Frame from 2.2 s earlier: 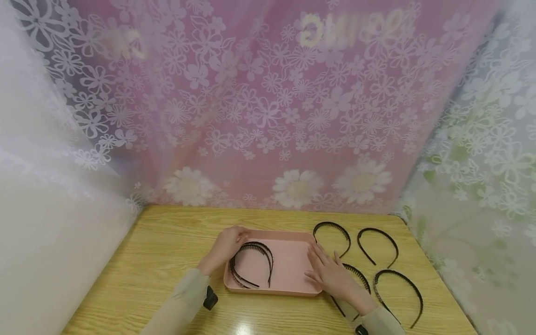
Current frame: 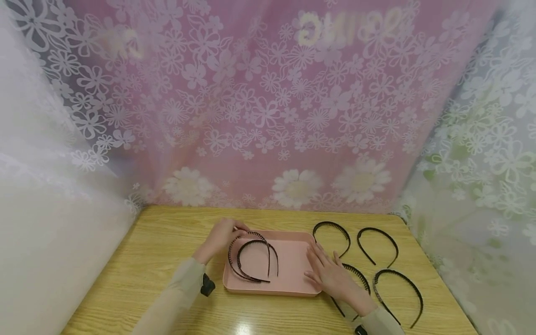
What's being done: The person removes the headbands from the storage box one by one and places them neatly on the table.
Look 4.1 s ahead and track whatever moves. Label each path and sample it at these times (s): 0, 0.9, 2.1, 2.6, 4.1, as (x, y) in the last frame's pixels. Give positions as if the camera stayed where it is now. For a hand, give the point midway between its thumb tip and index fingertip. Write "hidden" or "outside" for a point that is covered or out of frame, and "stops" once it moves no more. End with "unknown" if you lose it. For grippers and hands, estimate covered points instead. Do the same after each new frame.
black toothed headband: (249, 256) (241, 250) (210, 250) (188, 255) (156, 265)
left hand: (253, 232) (244, 226) (214, 225) (198, 228) (175, 240)

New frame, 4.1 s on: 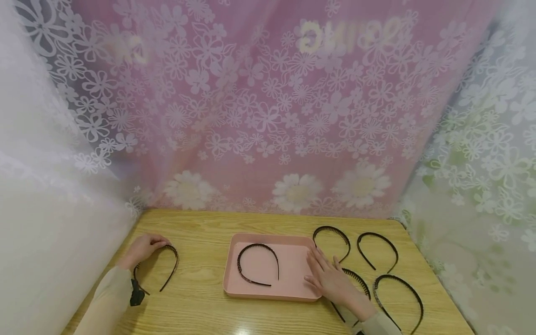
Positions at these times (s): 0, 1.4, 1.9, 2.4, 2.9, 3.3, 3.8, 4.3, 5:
left hand: (175, 243) (175, 238) (190, 228) (206, 226) (224, 233) (234, 238) (242, 246) (247, 248) (249, 260)

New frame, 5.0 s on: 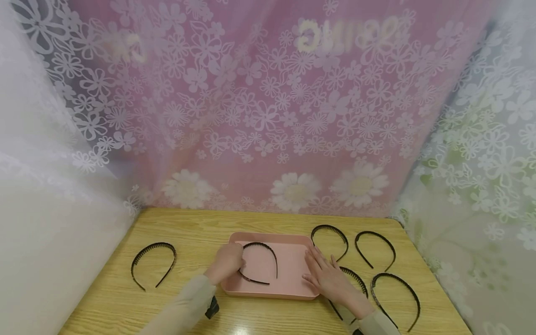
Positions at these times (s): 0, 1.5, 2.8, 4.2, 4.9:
black toothed headband: (256, 263) (264, 266) (264, 256) (230, 246) (208, 243)
left hand: (247, 259) (260, 249) (255, 234) (220, 229) (199, 228)

